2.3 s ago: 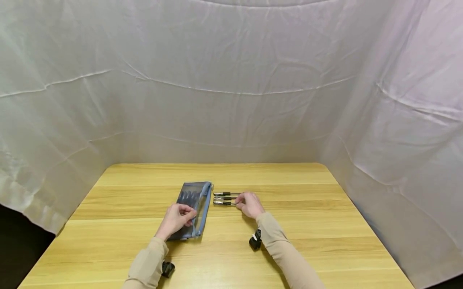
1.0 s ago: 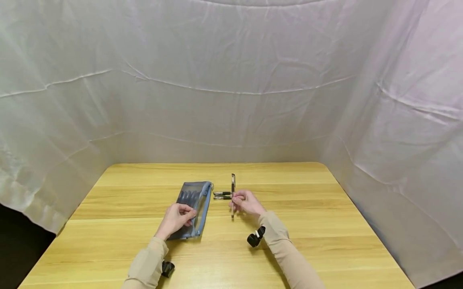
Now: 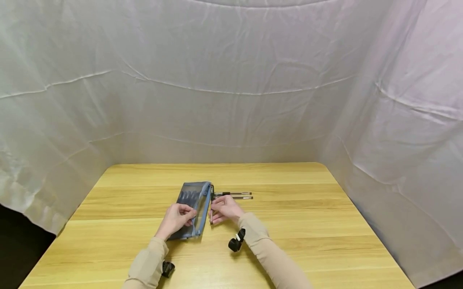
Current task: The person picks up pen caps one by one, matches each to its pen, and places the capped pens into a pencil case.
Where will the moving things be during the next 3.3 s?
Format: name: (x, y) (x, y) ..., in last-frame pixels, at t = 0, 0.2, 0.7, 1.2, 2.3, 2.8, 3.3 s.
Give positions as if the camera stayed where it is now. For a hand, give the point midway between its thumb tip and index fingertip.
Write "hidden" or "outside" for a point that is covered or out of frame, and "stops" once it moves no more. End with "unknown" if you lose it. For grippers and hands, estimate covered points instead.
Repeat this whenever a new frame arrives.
right hand: (211, 207) (208, 208) (208, 206) (230, 199) (236, 199) (235, 201) (234, 203)

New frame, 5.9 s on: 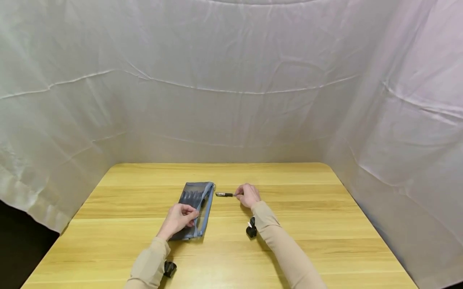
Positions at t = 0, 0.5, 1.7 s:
clear pen with black grip: (235, 195) (235, 196) (215, 207)
right hand: (238, 196) (238, 197) (214, 208)

